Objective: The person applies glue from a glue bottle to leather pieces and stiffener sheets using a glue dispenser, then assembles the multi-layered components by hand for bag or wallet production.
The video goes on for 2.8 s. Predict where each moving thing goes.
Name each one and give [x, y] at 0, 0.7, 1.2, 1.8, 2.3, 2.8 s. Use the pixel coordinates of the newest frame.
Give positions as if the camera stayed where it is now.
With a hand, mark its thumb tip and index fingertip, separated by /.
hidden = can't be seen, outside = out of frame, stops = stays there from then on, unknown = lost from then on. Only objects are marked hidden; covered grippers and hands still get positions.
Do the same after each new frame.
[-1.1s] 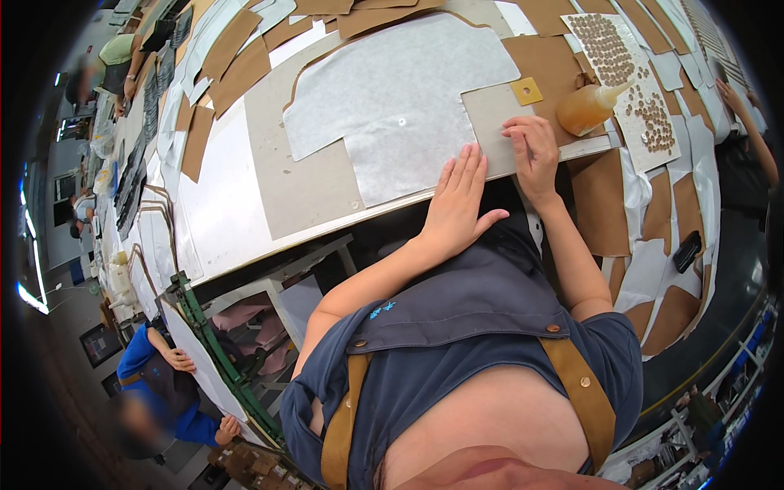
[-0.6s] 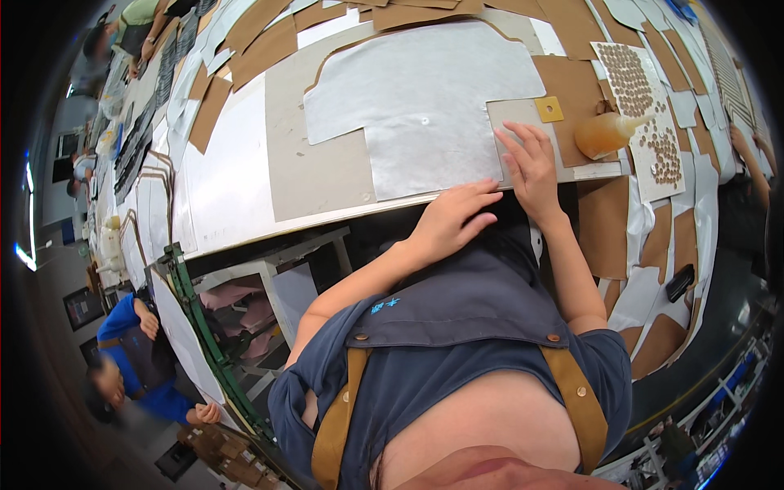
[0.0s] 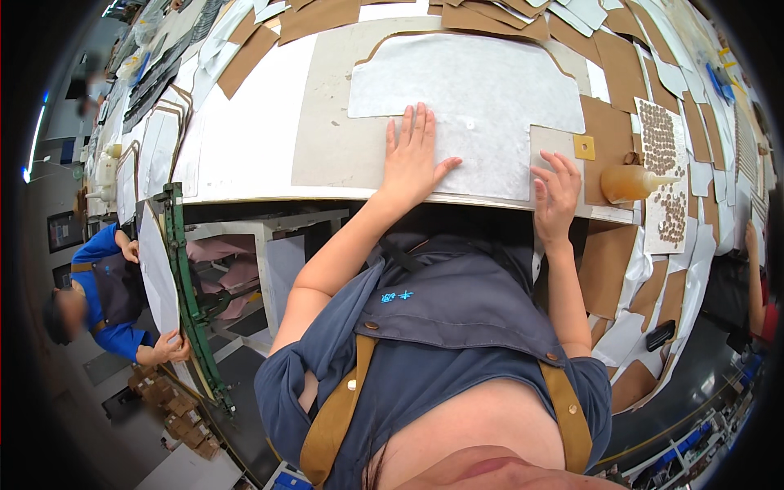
T-shaped brown leather panel with white backing: [468, 107] [468, 107] [468, 107] [470, 108] [500, 94] [558, 21]
left hand: [459, 158]/[428, 110] [461, 232]/[467, 193] [394, 187]/[387, 178] [418, 186]/[416, 149] [483, 185]/[458, 119] [469, 151]/[467, 121]
right hand: [537, 176]/[537, 170] [478, 224]/[479, 192] [540, 160]/[552, 136] [534, 126]/[532, 136] [548, 88]/[540, 108] [463, 37]/[476, 37]

